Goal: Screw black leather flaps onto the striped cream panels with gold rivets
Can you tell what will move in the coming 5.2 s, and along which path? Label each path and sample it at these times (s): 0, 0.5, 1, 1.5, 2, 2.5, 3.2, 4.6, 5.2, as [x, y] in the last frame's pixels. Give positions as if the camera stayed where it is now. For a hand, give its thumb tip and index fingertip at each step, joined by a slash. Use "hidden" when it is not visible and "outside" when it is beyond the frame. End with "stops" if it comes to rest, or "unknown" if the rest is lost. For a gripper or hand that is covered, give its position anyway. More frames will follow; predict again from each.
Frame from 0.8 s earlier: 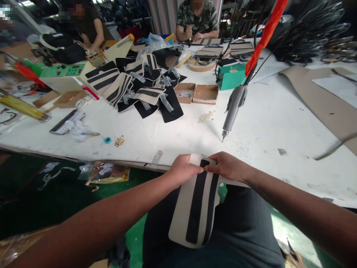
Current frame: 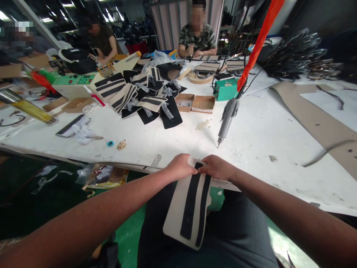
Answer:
striped cream panel with black back: [190, 205] [185, 206] [188, 205] [189, 206] [191, 207] [193, 209] stops
grey electric screwdriver: [228, 119] [228, 119] [228, 119] [228, 119] [227, 120] [207, 137] [205, 141] [203, 145] [203, 147]
right hand: [205, 170]/[209, 173] [203, 169]/[206, 172] [202, 169]/[204, 167] [209, 158]/[215, 160] [222, 119]/[228, 123] [196, 146]/[203, 153] [195, 148]/[203, 157] [192, 156]/[200, 161] [191, 158]/[202, 162]

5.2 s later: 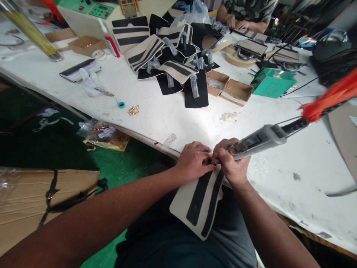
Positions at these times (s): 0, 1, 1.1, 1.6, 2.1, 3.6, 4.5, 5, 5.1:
grey electric screwdriver: [254, 142] [249, 139] [249, 140] [250, 139] [251, 140] [250, 136] [270, 138] stops
left hand: [221, 166]/[219, 161] [221, 167]/[219, 161] [221, 167]/[219, 161] [221, 166]/[219, 161] [220, 166]/[219, 162] [218, 168]/[219, 161] [216, 164]/[220, 159] [182, 215]/[185, 193] [191, 231]/[193, 216]
right hand: [223, 148]/[230, 157] [221, 147]/[226, 151] [221, 147]/[226, 151] [221, 147]/[226, 151] [222, 147]/[227, 151] [227, 140]/[226, 148] [241, 173]/[254, 157] [214, 178]/[219, 166] [210, 177]/[211, 162]

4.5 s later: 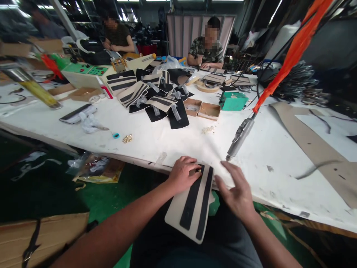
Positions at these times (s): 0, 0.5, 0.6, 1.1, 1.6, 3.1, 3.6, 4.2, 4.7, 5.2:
striped cream panel with black back: [191, 203] [192, 206] [190, 205] [134, 176] [128, 200] [177, 193] [181, 191] [197, 199] [195, 196] [196, 193]
left hand: [205, 172]/[208, 167] [179, 221]/[182, 206] [189, 234]/[192, 225] [117, 195]/[112, 184] [115, 189]/[127, 190] [184, 198]/[186, 187] [197, 217]/[192, 187] [193, 198]/[188, 180] [193, 173]/[187, 159] [190, 167]/[192, 158]
right hand: [223, 174]/[229, 159] [205, 185]/[208, 173] [201, 184]/[199, 170] [149, 184]/[148, 187] [131, 140]/[132, 138] [187, 192]/[186, 193] [199, 207]/[189, 182] [200, 182]/[194, 183] [197, 170]/[195, 175] [196, 165]/[197, 168]

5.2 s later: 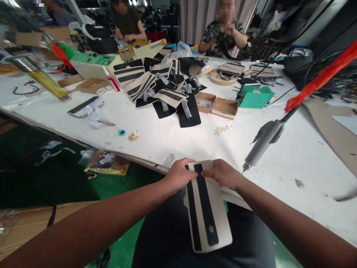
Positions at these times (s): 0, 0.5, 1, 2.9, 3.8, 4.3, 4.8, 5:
striped cream panel with black back: [207, 206] [206, 204] [204, 200] [205, 211] [202, 215] [202, 201] [202, 190] [201, 210]
left hand: [200, 174]/[203, 163] [198, 171]/[203, 160] [205, 174]/[208, 167] [212, 180]/[208, 170] [212, 179]/[208, 169] unknown
right hand: [208, 173]/[209, 175] [208, 172]/[210, 173] [207, 168]/[213, 169] [217, 148]/[222, 149] [206, 174]/[208, 175] unknown

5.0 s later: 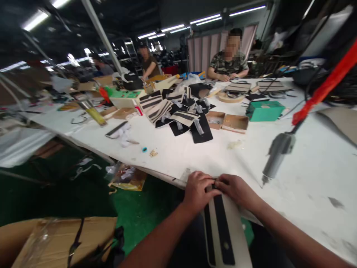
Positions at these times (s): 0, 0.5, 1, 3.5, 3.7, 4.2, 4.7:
striped cream panel with black back: [224, 227] [226, 221] [226, 222] [226, 224] [225, 223] [227, 223] [224, 216]
grey electric screwdriver: [277, 155] [277, 155] [275, 158] [237, 157] [235, 157] [251, 155] [275, 158]
left hand: [229, 192]/[224, 184] [226, 189]/[224, 182] [230, 191]/[226, 182] [230, 191]/[227, 184] [230, 191]/[226, 183] [230, 191]/[225, 181] [222, 188]/[222, 172]
right hand: [222, 181]/[226, 189] [291, 161]/[310, 155] [255, 156]/[260, 164] [219, 167]/[228, 174] [219, 166]/[227, 172] [241, 153]/[237, 154] [281, 163]/[285, 158]

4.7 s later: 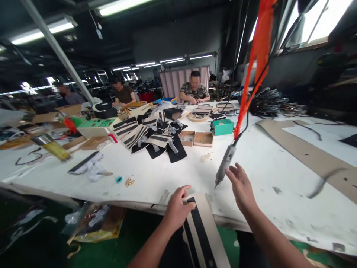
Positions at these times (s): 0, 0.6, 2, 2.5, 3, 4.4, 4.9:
striped cream panel with black back: [202, 234] [199, 239] [184, 214] [187, 222] [196, 219] hidden hidden
gold ring fitting: hidden hidden [164, 185] [177, 187] [190, 182] hidden hidden
gold ring fitting: hidden [196, 227] [198, 232] [199, 242] [201, 254] hidden hidden
left hand: [197, 205]/[196, 188] [166, 220]/[188, 232] [184, 224]/[186, 219] [191, 217]/[196, 224] [198, 223]/[203, 217] unknown
right hand: [233, 169]/[239, 165] [224, 249]/[223, 254] unknown

